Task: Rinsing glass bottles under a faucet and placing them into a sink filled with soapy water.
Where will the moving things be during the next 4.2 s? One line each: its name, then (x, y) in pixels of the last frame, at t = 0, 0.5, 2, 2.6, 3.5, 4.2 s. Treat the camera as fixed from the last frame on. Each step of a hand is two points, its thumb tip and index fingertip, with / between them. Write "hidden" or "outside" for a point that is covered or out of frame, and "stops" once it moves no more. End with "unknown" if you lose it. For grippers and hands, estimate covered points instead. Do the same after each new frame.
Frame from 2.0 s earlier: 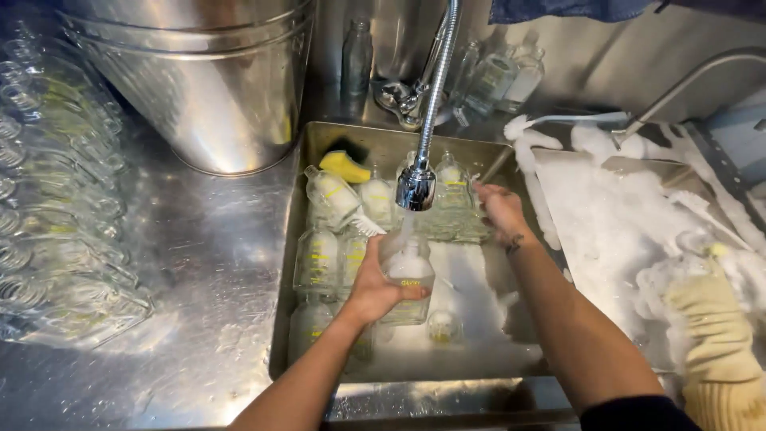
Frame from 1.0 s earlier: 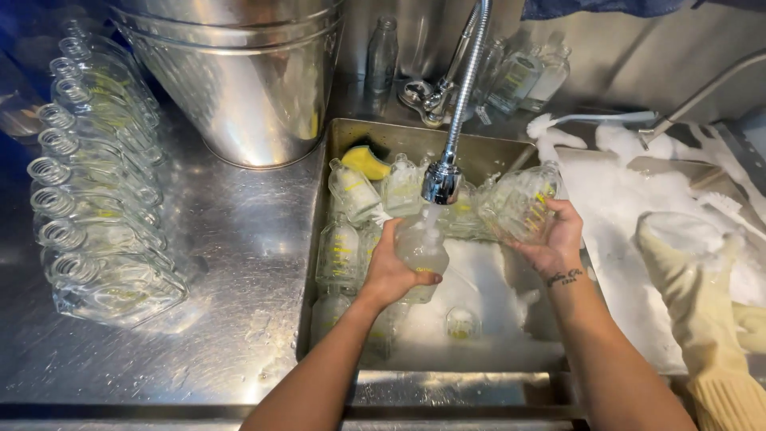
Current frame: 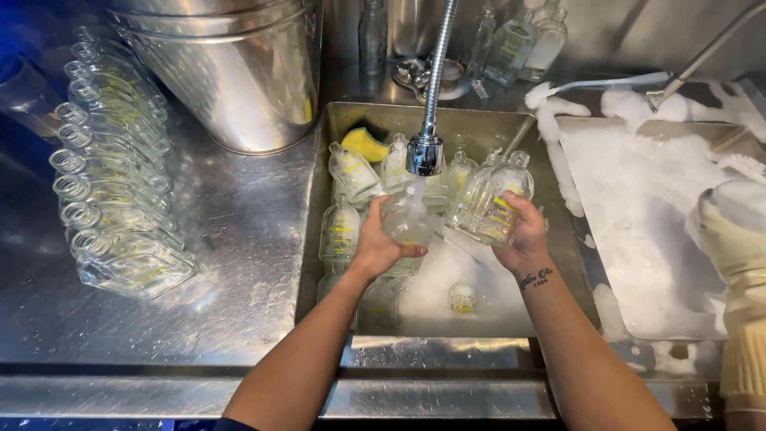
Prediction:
pair of clear glass bottles with yellow print: (406, 227) (404, 231) (376, 209) (313, 150) (336, 147) (341, 146)
pair of clear glass bottles with yellow print: (491, 200) (490, 198) (492, 212) (411, 247) stops
left hand: (428, 252)/(397, 199) (429, 265)/(402, 208) (389, 231)/(421, 212) (368, 187)/(390, 168) (391, 187)/(411, 165) (396, 183)/(415, 165)
right hand: (508, 196)/(493, 188) (505, 198)/(491, 190) (481, 219)/(503, 181) (407, 276)/(416, 214) (400, 276)/(407, 214) (401, 271)/(410, 212)

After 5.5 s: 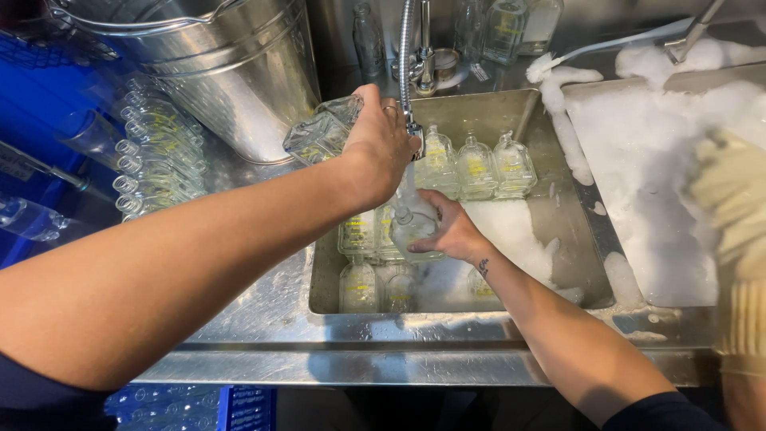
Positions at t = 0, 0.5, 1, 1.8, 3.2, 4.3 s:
pair of clear glass bottles with yellow print: (323, 133) (326, 132) (312, 134) (314, 146) (323, 167) (325, 166)
pair of clear glass bottles with yellow print: (415, 226) (413, 225) (419, 209) (424, 204) (417, 221) (417, 228)
left hand: (378, 161)/(401, 146) (382, 163)/(403, 149) (360, 176)/(391, 159) (352, 190)/(391, 181) (346, 170)/(288, 137) (350, 169)/(291, 134)
right hand: (404, 251)/(409, 196) (409, 247)/(417, 193) (408, 236)/(428, 187) (409, 231)/(436, 185) (401, 239)/(420, 193) (404, 242)/(419, 202)

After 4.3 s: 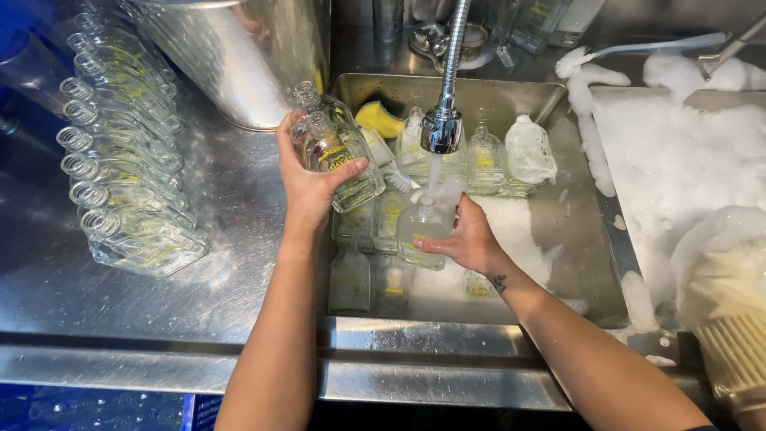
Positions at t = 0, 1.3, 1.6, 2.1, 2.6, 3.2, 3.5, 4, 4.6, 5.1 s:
pair of clear glass bottles with yellow print: (337, 152) (331, 151) (331, 148) (406, 216) (422, 221) (419, 214) (420, 215) (417, 218) (417, 218) (427, 224)
pair of clear glass bottles with yellow print: (427, 230) (428, 226) (421, 200) (534, 194) (566, 177) (582, 121) (580, 140) (611, 127) (591, 177) (583, 216)
left hand: (367, 160)/(298, 108) (359, 160)/(288, 110) (359, 158)/(287, 106) (430, 234)/(402, 180) (443, 248)/(422, 175) (439, 246)/(417, 173) (438, 249)/(422, 175) (435, 251)/(419, 180) (439, 248)/(417, 173) (444, 250)/(426, 175)
right hand: (413, 245)/(431, 200) (429, 232)/(444, 201) (434, 170)/(416, 177) (574, 166)/(538, 161) (603, 183)/(563, 175) (608, 122)/(558, 109) (609, 129)/(552, 120) (635, 132)/(588, 118) (639, 191)/(572, 172) (619, 190)/(565, 182)

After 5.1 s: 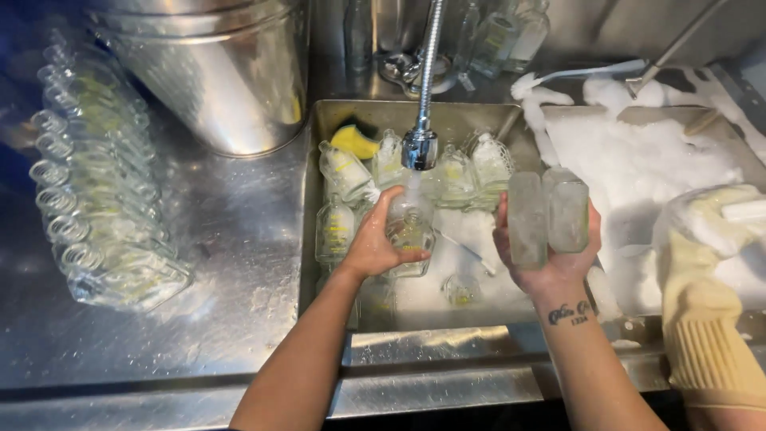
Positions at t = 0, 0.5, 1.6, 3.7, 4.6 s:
pair of clear glass bottles with yellow print: (547, 217) (550, 184) (553, 207) hidden (572, 251)
right hand: (575, 191)/(529, 187) (584, 178)/(543, 177) (590, 188)/(564, 181) unknown

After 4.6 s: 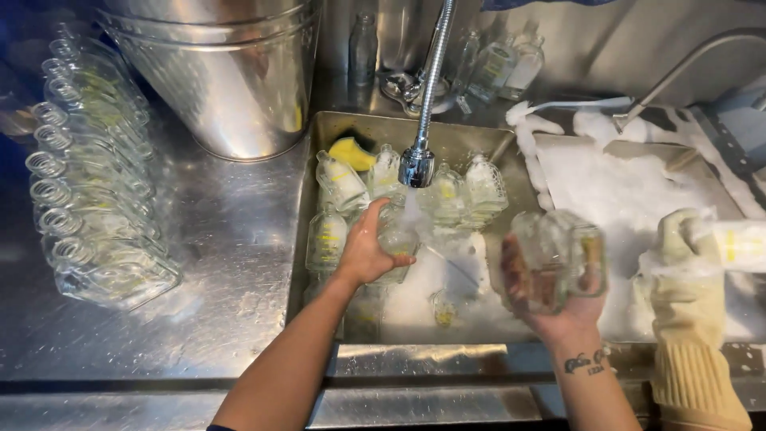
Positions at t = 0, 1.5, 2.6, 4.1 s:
pair of clear glass bottles with yellow print: (396, 239) (399, 235) (320, 197) (326, 150)
pair of clear glass bottles with yellow print: (557, 260) (488, 209) (391, 249) (402, 241)
left hand: (412, 264)/(389, 201) (423, 254)/(395, 193) (299, 224)/(372, 186) (347, 207)/(400, 174)
right hand: (589, 243)/(524, 226) (510, 189)/(494, 192) (389, 281)/(391, 228) (395, 271)/(404, 214)

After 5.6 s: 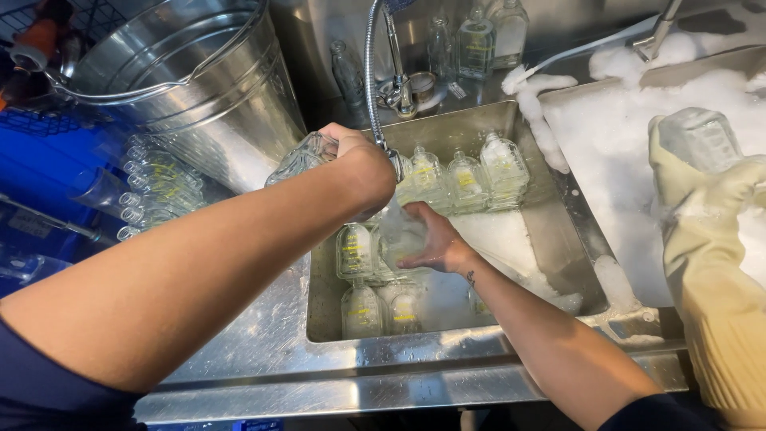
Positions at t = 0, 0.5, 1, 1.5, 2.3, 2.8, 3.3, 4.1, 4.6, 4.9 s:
pair of clear glass bottles with yellow print: (304, 164) (305, 159) (301, 173) (300, 178) (304, 186) (302, 189) (301, 192) (278, 202) (273, 200) (286, 225)
pair of clear glass bottles with yellow print: (402, 237) (398, 239) (411, 231) (414, 232) (417, 229) (415, 228) (415, 230) (403, 235) stops
left hand: (342, 208)/(352, 183) (354, 203)/(353, 181) (351, 214)/(360, 195) (348, 225)/(359, 203) (394, 244)/(369, 212) (387, 244)/(370, 214) (379, 245)/(367, 218) (328, 246)/(341, 224) (327, 241)/(342, 224) (289, 248)/(351, 201)
right hand: (395, 267)/(401, 212) (393, 266)/(400, 211) (398, 251)/(413, 204) (398, 248)/(418, 203) (403, 246)/(421, 202) (403, 248)/(420, 203) (403, 249)/(421, 204) (392, 259)/(407, 211) (392, 263)/(408, 215) (394, 246)/(408, 208)

